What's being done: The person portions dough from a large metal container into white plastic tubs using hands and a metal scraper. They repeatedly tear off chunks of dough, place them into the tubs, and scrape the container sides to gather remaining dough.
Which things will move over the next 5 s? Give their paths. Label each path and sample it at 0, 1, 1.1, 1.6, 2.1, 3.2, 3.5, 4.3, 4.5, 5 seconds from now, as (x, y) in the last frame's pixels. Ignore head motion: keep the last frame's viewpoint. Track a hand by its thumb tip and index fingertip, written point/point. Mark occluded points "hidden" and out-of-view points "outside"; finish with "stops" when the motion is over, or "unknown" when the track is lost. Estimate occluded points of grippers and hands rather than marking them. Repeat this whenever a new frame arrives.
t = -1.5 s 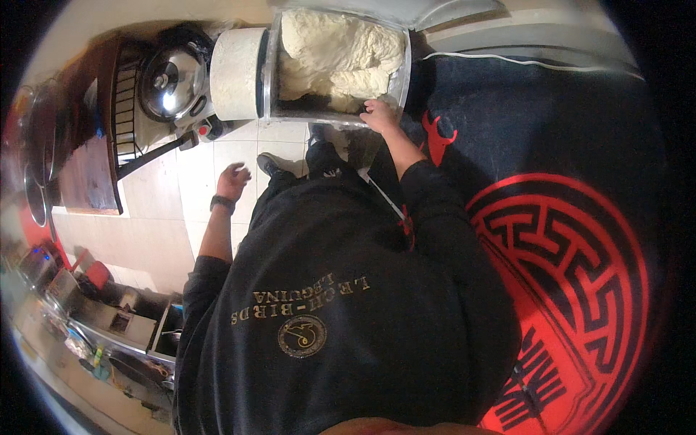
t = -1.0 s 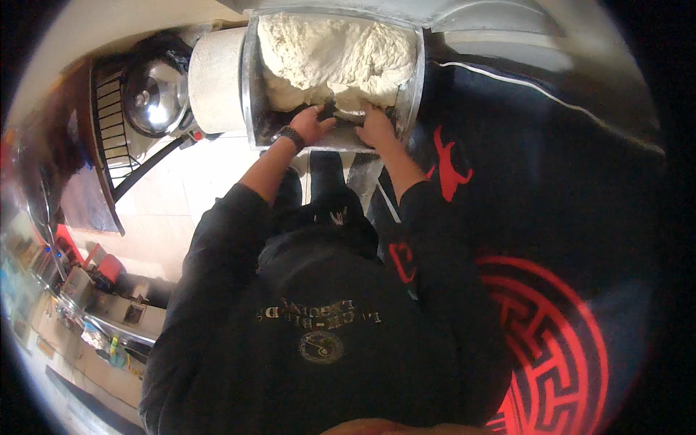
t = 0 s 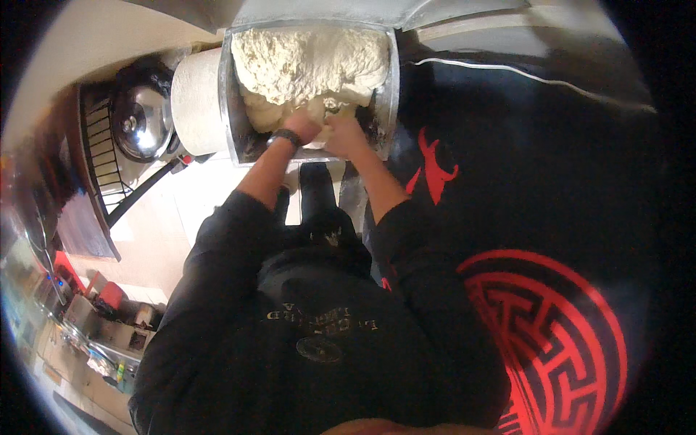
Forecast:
small dough chunk: (319, 130) (174, 319) (175, 316) (229, 421) (217, 414) hidden hidden hidden hidden hidden
left hand: (319, 125)/(314, 118) (159, 301)/(151, 287) (164, 319)/(155, 308) outside/(224, 430) (206, 302)/(206, 301) (302, 146)/(296, 143) (317, 144)/(307, 139) (336, 106)/(320, 109) (331, 107)/(322, 108) (313, 128)/(304, 120)
right hand: (330, 141)/(326, 123) (183, 318)/(139, 307) (175, 315)/(133, 313) (224, 201)/(219, 189) (264, 190)/(268, 185) (340, 141)/(347, 121) (339, 140)/(346, 116) (331, 123)/(344, 102) (332, 116)/(345, 99) (326, 144)/(325, 125)

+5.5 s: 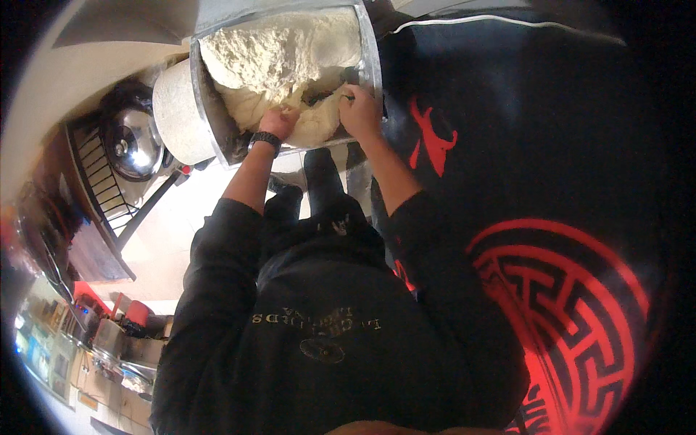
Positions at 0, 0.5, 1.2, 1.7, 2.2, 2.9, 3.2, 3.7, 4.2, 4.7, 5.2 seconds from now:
medium dough chunk: (315, 123) (308, 133) (309, 121) (310, 116) (301, 110) (304, 123) (303, 123) (294, 128) (181, 324) (210, 375) (224, 402)
left hand: (297, 113)/(289, 110) (291, 117)/(285, 110) (314, 130)/(300, 105) (308, 118)/(297, 98) (297, 98)/(297, 92) (293, 121)/(286, 117) (291, 125)/(283, 115) (282, 135)/(266, 118) (206, 359)/(131, 317) (218, 399)/(191, 374) (250, 410)/(238, 401)
right hand: (327, 105)/(336, 93) (311, 105)/(319, 99) (319, 109)/(322, 93) (311, 96)/(323, 87) (295, 120)/(309, 98) (298, 94)/(303, 94) (298, 89)/(307, 85) (306, 110)/(297, 110) (173, 302)/(164, 280) (163, 369)/(175, 358) (127, 310)/(124, 302)

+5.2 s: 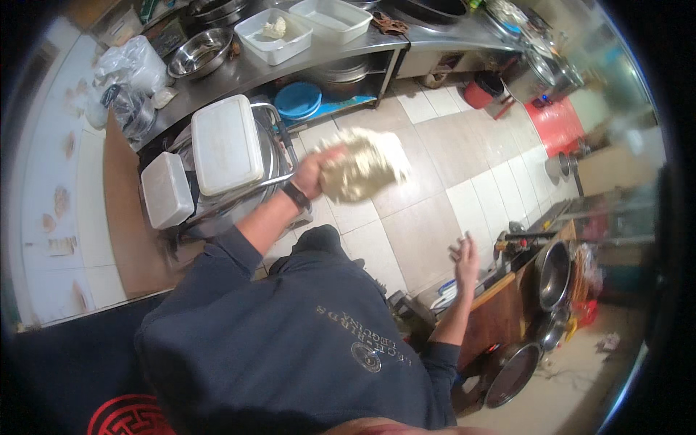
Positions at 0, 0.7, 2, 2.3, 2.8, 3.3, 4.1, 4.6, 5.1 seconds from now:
medium dough chunk: (362, 165) (260, 39) hidden hidden hidden hidden hidden hidden hidden
dark metal mixer blade: hidden hidden hidden (333, 383) (325, 366) (325, 362) hidden hidden hidden
left hand: (325, 161)/(340, 156) (265, 42)/(253, 41) (403, 275)/(399, 274) (386, 345)/(385, 342) (340, 371)/(344, 368) (327, 357)/(334, 353) (331, 368)/(335, 363) (333, 370)/(338, 365) (347, 364)/(352, 364)
right hand: (455, 249)/(457, 239) (399, 311)/(395, 314) (310, 340)/(312, 342) (307, 382)/(309, 384) (316, 365)/(315, 367) (313, 362)/(318, 370) (328, 369)/(331, 382) (325, 372)/(329, 379) (336, 374)/(332, 375)

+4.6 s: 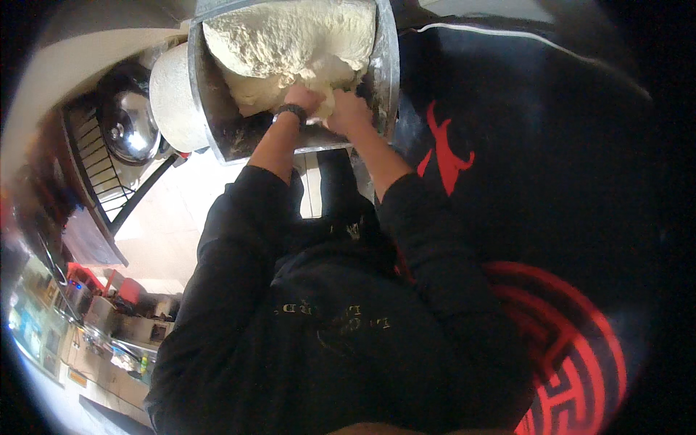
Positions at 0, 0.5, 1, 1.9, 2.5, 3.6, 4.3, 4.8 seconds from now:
large dough chunk: (323, 105) (304, 123) (309, 122) (321, 114) (305, 108) (303, 117) (307, 115) (323, 114)
left hand: (321, 94)/(312, 90) (284, 126)/(280, 112) (317, 116)/(300, 108) (328, 94)/(307, 77) (318, 74)/(312, 69) (298, 106)/(288, 103) (316, 88)/(299, 68) (311, 97)/(309, 88)
right hand: (332, 113)/(337, 92) (316, 102)/(327, 90) (324, 105)/(338, 100) (327, 80)/(332, 62) (320, 107)/(325, 92) (316, 64)/(321, 54) (329, 112)/(322, 97) (319, 75)/(332, 70)

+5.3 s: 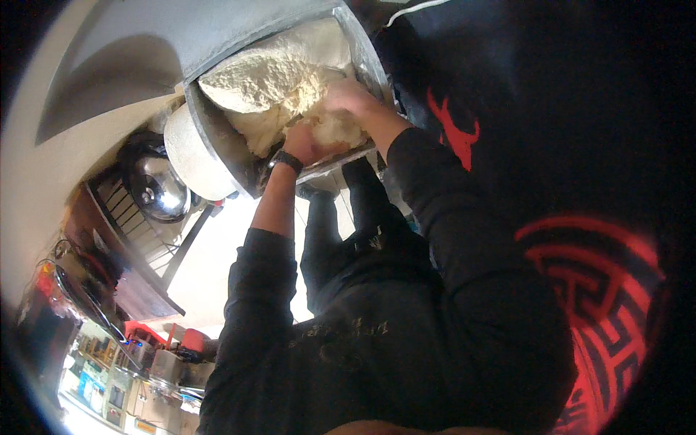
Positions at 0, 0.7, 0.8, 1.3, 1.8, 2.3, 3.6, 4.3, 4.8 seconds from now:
large dough chunk: (335, 129) (329, 154) (330, 177) (268, 412) (274, 426) (252, 421) (334, 405) (334, 402) hidden
left hand: (340, 145)/(322, 122) (318, 166)/(299, 142) (309, 195)/(283, 147) (258, 395)/(227, 365) (277, 412)/(262, 402) (265, 420)/(254, 417) (341, 401)/(352, 399) (320, 395)/(318, 392) (220, 374)/(222, 372)
right hand: (327, 105)/(334, 94) (310, 130)/(308, 127) (304, 143)/(299, 144) (221, 411)/(227, 383) (238, 429)/(223, 424) (231, 397)/(242, 395) (243, 368)/(240, 362) (233, 359)/(228, 353) (271, 304)/(277, 299)

